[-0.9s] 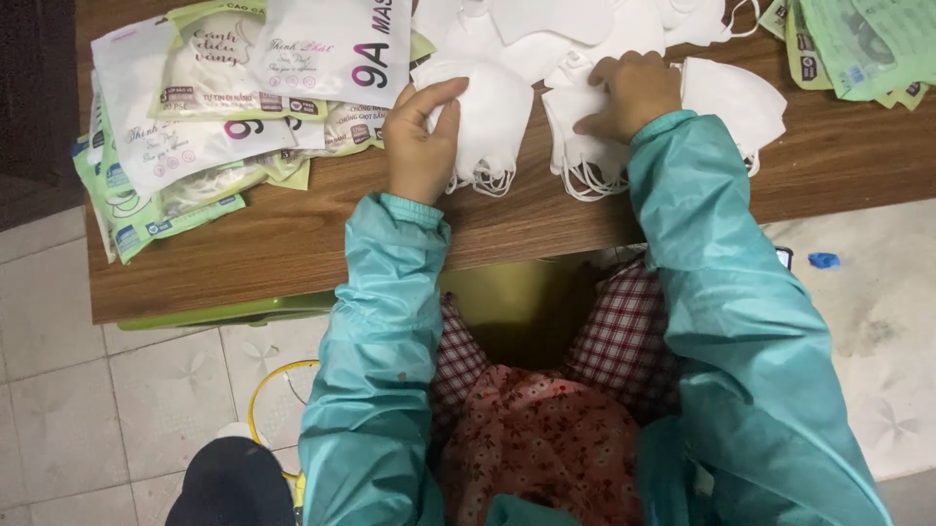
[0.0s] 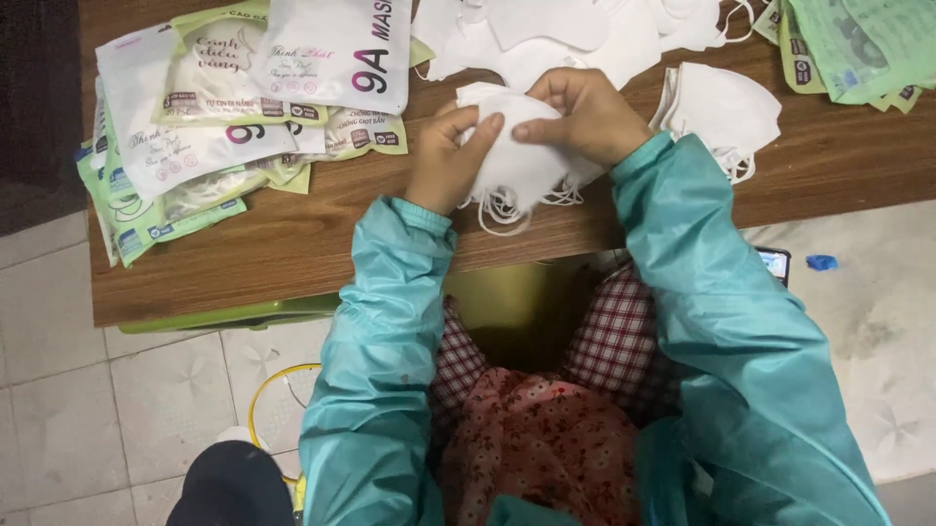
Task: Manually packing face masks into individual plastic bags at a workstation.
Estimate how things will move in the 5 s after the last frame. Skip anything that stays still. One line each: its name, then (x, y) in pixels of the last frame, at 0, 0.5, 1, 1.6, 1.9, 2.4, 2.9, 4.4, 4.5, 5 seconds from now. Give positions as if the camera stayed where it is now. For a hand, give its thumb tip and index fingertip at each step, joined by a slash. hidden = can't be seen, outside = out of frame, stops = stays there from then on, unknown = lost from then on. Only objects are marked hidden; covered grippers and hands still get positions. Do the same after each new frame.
stack of white folded face masks: (494, 140) (475, 119) (476, 121) (499, 144) (498, 146) (483, 123) (484, 123) (507, 145) (506, 142) (482, 112)
white folded face mask: hidden (572, 138) (581, 134) (543, 147) (535, 149) hidden hidden hidden hidden hidden
white folded face mask: hidden hidden hidden hidden hidden (573, 145) (575, 143) (533, 145) (528, 142) hidden
left hand: (499, 119)/(502, 134) (450, 93)/(458, 102) (454, 95)/(461, 93) (495, 116)/(503, 118) (498, 119)/(506, 120) (457, 97)/(465, 112) (455, 97)/(464, 103) (500, 119)/(507, 119) (493, 114)/(504, 113) (449, 91)/(460, 107)
right hand: (515, 134)/(525, 114) (568, 145)/(587, 89) (588, 106)/(592, 97) (545, 117)/(554, 102) (534, 119)/(543, 107) (566, 133)/(580, 102) (585, 135)/(586, 115) (532, 126)/(536, 112) (533, 125)/(534, 112) (569, 139)/(582, 101)

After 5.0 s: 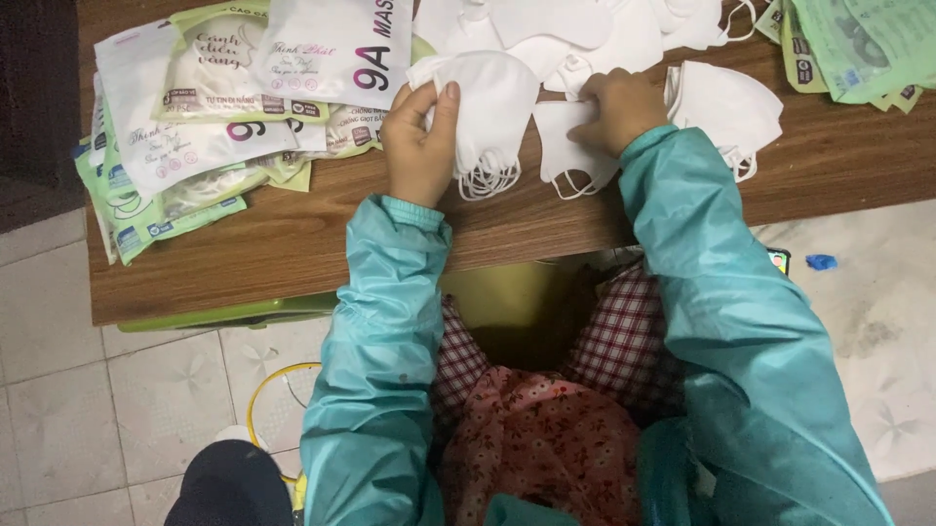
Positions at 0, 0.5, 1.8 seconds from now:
stack of white folded face masks: (484, 110) (486, 109) (517, 145)
white folded face mask: (573, 140) (575, 145) (612, 149)
left hand: (451, 88)/(462, 104) (454, 89)/(465, 92) (500, 116)/(508, 117)
right hand: (571, 138)/(583, 99) (574, 139)/(581, 127) (547, 141)/(552, 110)

